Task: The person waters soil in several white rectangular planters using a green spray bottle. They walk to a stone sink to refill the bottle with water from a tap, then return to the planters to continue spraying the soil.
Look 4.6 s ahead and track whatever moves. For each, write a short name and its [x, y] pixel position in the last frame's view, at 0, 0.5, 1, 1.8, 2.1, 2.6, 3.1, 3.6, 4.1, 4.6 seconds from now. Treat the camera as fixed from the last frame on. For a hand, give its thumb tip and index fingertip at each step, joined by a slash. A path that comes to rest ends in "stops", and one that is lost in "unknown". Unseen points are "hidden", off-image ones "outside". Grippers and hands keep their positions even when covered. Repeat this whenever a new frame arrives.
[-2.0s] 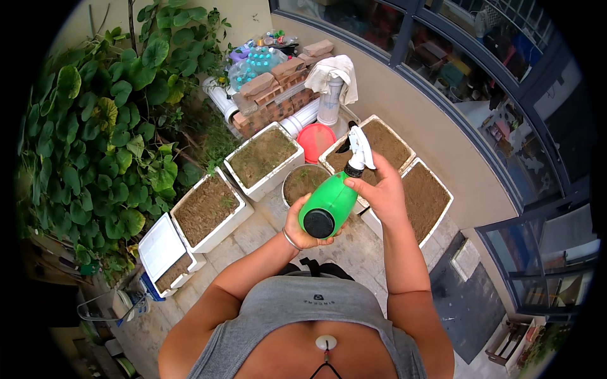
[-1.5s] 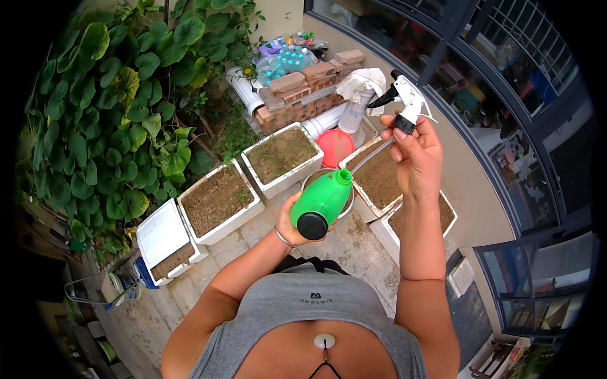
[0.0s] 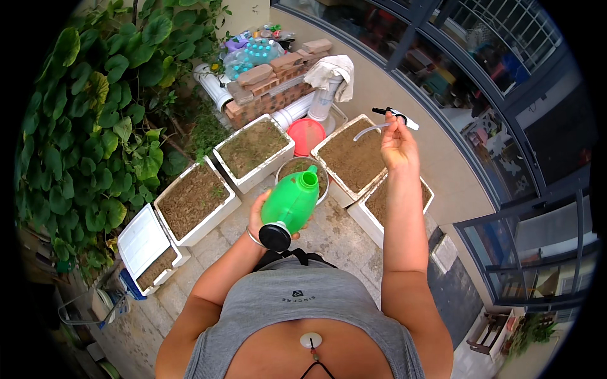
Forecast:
green spray bottle: [289, 203] [289, 208] [278, 222] [285, 213] [285, 211] [289, 207] [285, 206] [282, 200] [279, 200] [277, 203]
white trigger spray head with tube: [399, 117] [400, 121] [456, 136] [449, 142] [415, 134] [322, 161] [316, 163] [317, 152] [298, 153] [285, 156]
left hand: [265, 188]/[303, 193] [264, 189]/[305, 195] [257, 195]/[296, 203] [263, 199]/[295, 205] [262, 199]/[293, 203] [266, 193]/[299, 197] [266, 193]/[297, 196] [264, 191]/[290, 184] [262, 194]/[295, 195] [262, 193]/[293, 205]
right hand: [398, 118]/[395, 116] [402, 122]/[395, 118] [468, 148]/[452, 133] [441, 161]/[436, 140] [403, 158]/[398, 133] [317, 187]/[305, 167] [303, 192]/[300, 168] [301, 176]/[301, 151] [298, 179]/[289, 151] [290, 189]/[283, 160]

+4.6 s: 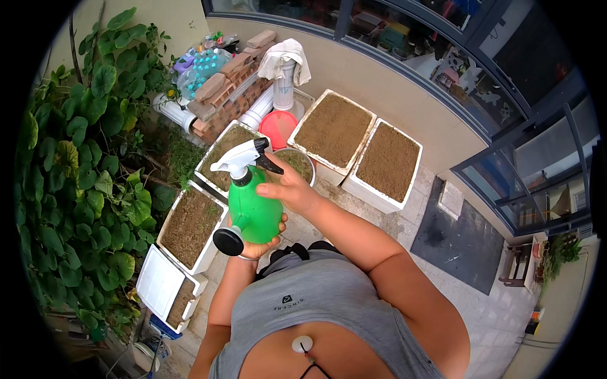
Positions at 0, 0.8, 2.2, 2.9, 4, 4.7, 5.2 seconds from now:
green spray bottle: [253, 207] [278, 212] [313, 206] [357, 188] [331, 208] [333, 205] [327, 213]
white trigger spray head with tube: [241, 158] [267, 168] [338, 166] [377, 168] [345, 201] [348, 202] [340, 214]
left hand: [240, 201]/[273, 202] [252, 195]/[295, 203] [286, 183]/[326, 196] [345, 177]/[358, 190] [315, 230]/[315, 233] [323, 231]/[324, 232] [321, 232]/[322, 233]
right hand: [255, 190]/[243, 163] [275, 191]/[262, 172] [317, 173]/[315, 168] [365, 180]/[361, 156] [336, 203]/[339, 197] [340, 202]/[344, 198] [332, 214]/[335, 209]

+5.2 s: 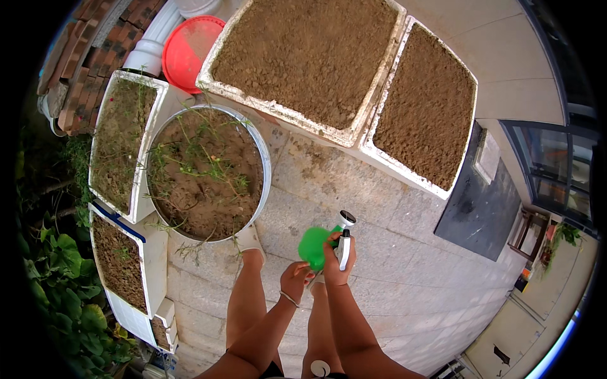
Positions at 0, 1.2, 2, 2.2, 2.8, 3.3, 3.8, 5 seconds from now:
green spray bottle: [317, 246] [317, 255] [315, 249] [314, 251] [311, 248] [331, 243] [352, 253] [349, 246]
white trigger spray head with tube: [344, 249] [341, 260] [338, 258] [339, 258] [333, 255] [355, 245] [372, 249] [381, 241]
left hand: [307, 268]/[309, 264] [301, 268]/[301, 266] [300, 266]/[300, 264] [299, 265]/[298, 264] [299, 264]/[298, 262] stops
right hand: [327, 246]/[334, 237] [324, 256]/[333, 246] [321, 254]/[330, 242] [321, 255]/[327, 245] [317, 253]/[322, 241] [339, 246]/[341, 232] [359, 251]/[360, 240] [363, 242]/[368, 229]

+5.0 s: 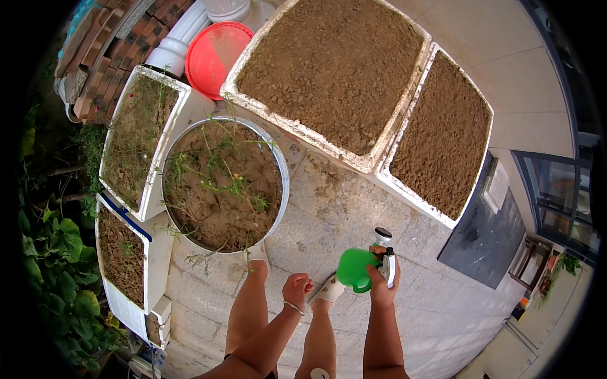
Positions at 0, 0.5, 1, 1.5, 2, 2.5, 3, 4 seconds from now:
green spray bottle: [358, 269] [352, 274] [351, 276] [352, 277] [357, 276] [381, 274] [403, 277] [477, 271]
white trigger spray head with tube: [389, 267] [379, 275] [370, 278] [371, 279] [379, 278] [407, 273] [425, 269] [489, 249]
right hand: [371, 266]/[377, 255] [362, 276]/[366, 266] [358, 279]/[360, 267] [359, 279]/[360, 269] [367, 279]/[368, 268] [392, 274]/[395, 265] [412, 273]/[414, 262] [481, 259]/[483, 248]

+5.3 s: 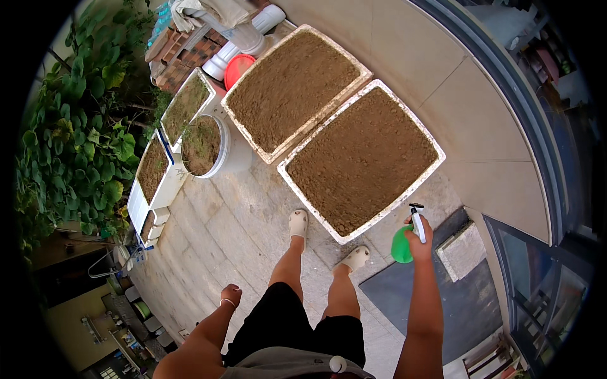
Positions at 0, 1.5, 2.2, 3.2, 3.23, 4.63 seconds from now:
green spray bottle: [403, 244] [389, 250] [418, 256] [437, 252] [437, 253] [424, 267]
white trigger spray head with tube: [417, 224] [396, 230] [419, 244] [449, 238] [449, 238] [434, 251]
left hand: [240, 290]/[238, 288] [280, 293]/[277, 289] [341, 310]/[328, 296] [341, 314]/[329, 299] [341, 314]/[329, 299] [343, 319]/[334, 304]
right hand: [410, 233]/[410, 219] [390, 240]/[387, 228] [416, 250]/[410, 240] [440, 244]/[441, 234] [440, 244]/[442, 234] [427, 258]/[426, 250]

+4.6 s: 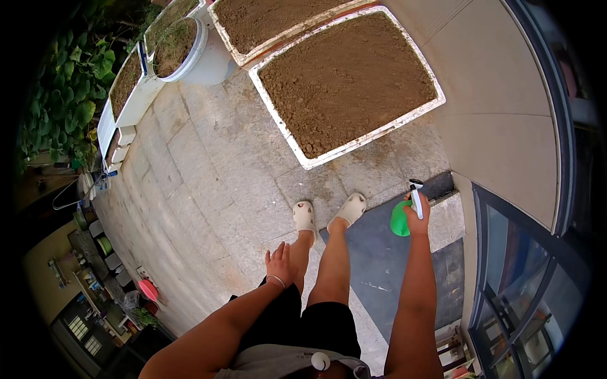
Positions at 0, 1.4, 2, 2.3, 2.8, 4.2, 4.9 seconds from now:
green spray bottle: [402, 218] [376, 213] [376, 215] [379, 222] [382, 224] [401, 214] [406, 203]
white trigger spray head with tube: [416, 201] [384, 196] [382, 200] [383, 208] [386, 211] [423, 202] [425, 188]
left hand: [295, 266]/[286, 245] [308, 282]/[299, 264] stops
right hand: [406, 208]/[407, 197] [376, 204]/[374, 191] [377, 207]/[375, 195] [379, 214]/[377, 203] [383, 216]/[381, 207] [411, 205]/[417, 196] [413, 191]/[416, 181]

